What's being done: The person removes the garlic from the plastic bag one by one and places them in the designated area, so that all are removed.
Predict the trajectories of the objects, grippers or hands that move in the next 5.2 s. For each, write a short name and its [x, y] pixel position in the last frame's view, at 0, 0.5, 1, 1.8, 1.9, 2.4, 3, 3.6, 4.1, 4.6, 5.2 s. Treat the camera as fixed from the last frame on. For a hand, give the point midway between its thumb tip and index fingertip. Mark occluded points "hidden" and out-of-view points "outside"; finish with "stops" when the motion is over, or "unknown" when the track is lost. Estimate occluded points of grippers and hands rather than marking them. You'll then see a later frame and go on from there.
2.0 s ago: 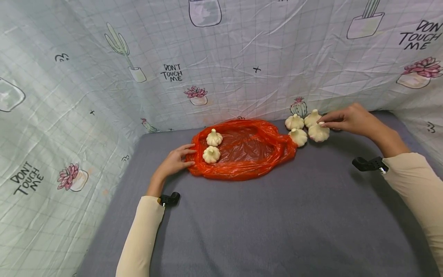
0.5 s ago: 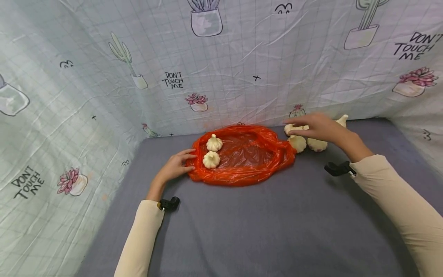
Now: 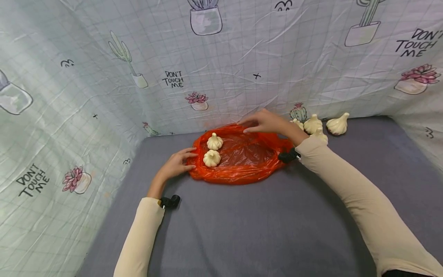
white garlic bulb: [215, 142] [215, 142] [215, 142] [217, 140] [219, 139] [230, 138] [242, 138] [252, 138] [259, 136] [264, 135] [273, 133]
right hand: [241, 129] [221, 134] [214, 134] [213, 136] [215, 135] [226, 135] [238, 136] [248, 136] [256, 133] [262, 131] [272, 130]

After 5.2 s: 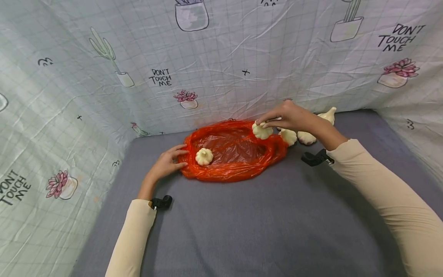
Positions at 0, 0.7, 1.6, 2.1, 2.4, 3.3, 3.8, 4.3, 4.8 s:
white garlic bulb: [262, 129] [277, 128] [305, 126] [315, 126] [320, 128] [334, 127] [335, 129] [332, 131] [329, 135]
right hand: [261, 127] [277, 124] [307, 121] [318, 120] [323, 122] [337, 118] [337, 120] [336, 123] [333, 126]

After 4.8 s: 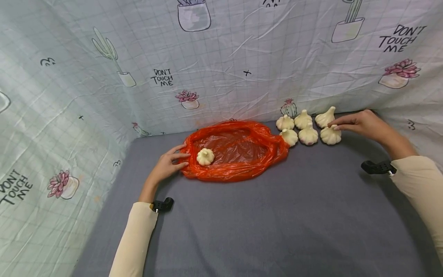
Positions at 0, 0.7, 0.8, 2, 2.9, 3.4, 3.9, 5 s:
right hand: [334, 127] [332, 128] [333, 128] [280, 133] [236, 143] [219, 147] [208, 151] [201, 154]

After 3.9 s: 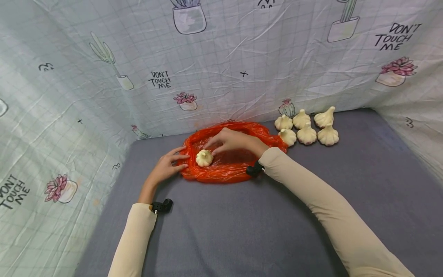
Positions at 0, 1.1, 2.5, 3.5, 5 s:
white garlic bulb: [204, 158] [205, 158] [226, 148] [244, 145] [259, 142]
right hand: [207, 152] [200, 155] [223, 145] [241, 142] [259, 139]

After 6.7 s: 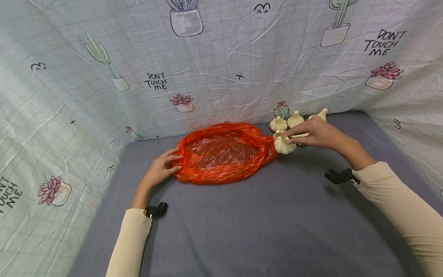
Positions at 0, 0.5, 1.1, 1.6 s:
white garlic bulb: [284, 145] [289, 149] [290, 153] [287, 154]

